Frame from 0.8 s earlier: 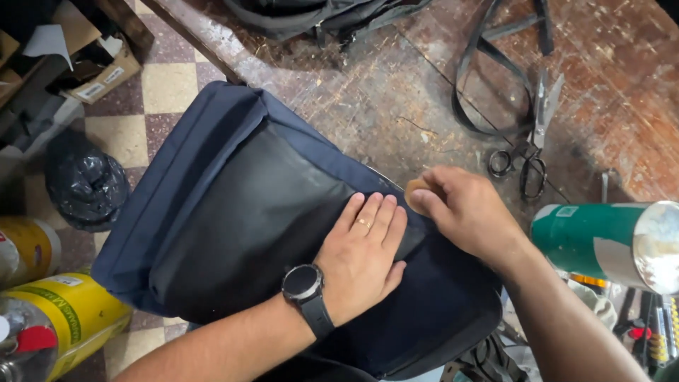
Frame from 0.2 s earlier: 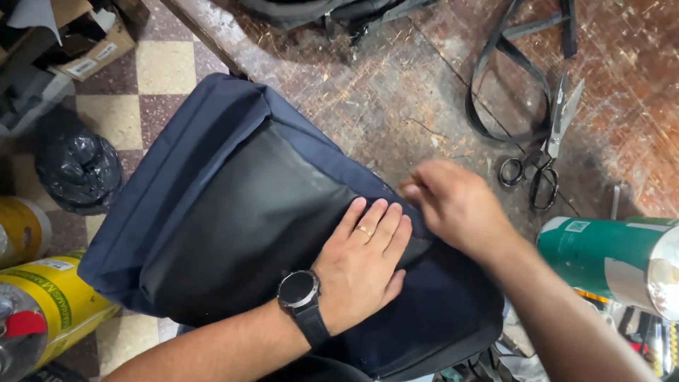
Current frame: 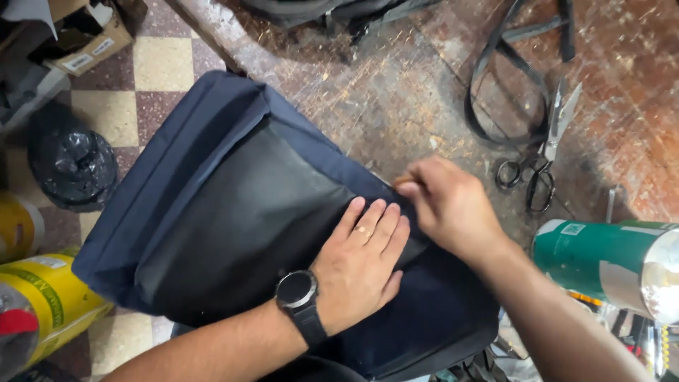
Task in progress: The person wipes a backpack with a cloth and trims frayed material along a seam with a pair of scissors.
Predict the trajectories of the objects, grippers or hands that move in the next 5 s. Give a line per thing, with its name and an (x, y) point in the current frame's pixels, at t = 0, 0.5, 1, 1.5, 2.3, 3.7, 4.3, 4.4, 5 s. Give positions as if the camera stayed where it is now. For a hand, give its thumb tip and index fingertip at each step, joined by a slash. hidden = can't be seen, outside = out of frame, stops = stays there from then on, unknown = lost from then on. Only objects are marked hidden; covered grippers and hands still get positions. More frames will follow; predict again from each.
small tan wiping pad: (401, 184) (388, 185) (383, 175) (394, 188) (374, 176) (400, 182) (393, 183) (386, 180) (368, 180)
right hand: (408, 188)/(415, 190) (397, 184)/(398, 188) (388, 177)/(392, 179) (398, 185)/(394, 184) (387, 175)/(381, 174) (401, 184)/(409, 193) (394, 178)/(406, 191) (391, 177)/(404, 189) (376, 177)/(379, 187)

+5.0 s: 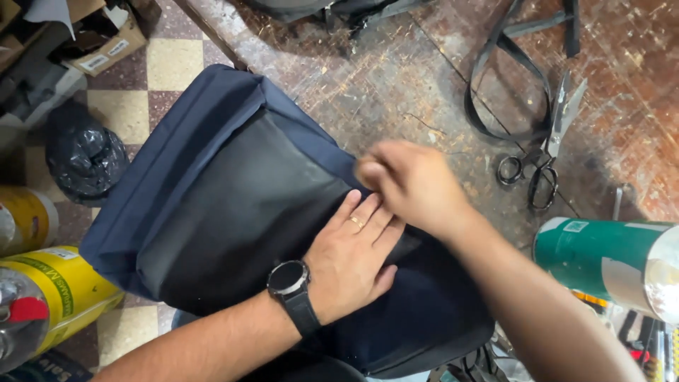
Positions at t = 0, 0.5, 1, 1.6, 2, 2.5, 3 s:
small tan wiping pad: (365, 171) (401, 186) (388, 185) (398, 192) (433, 150) (458, 162) (408, 205)
right hand: (373, 168)/(377, 178) (396, 179)/(410, 191) (391, 174)/(407, 192) (400, 183)/(421, 203) (430, 145)/(417, 143) (457, 154)/(460, 127) (413, 191)/(416, 201)

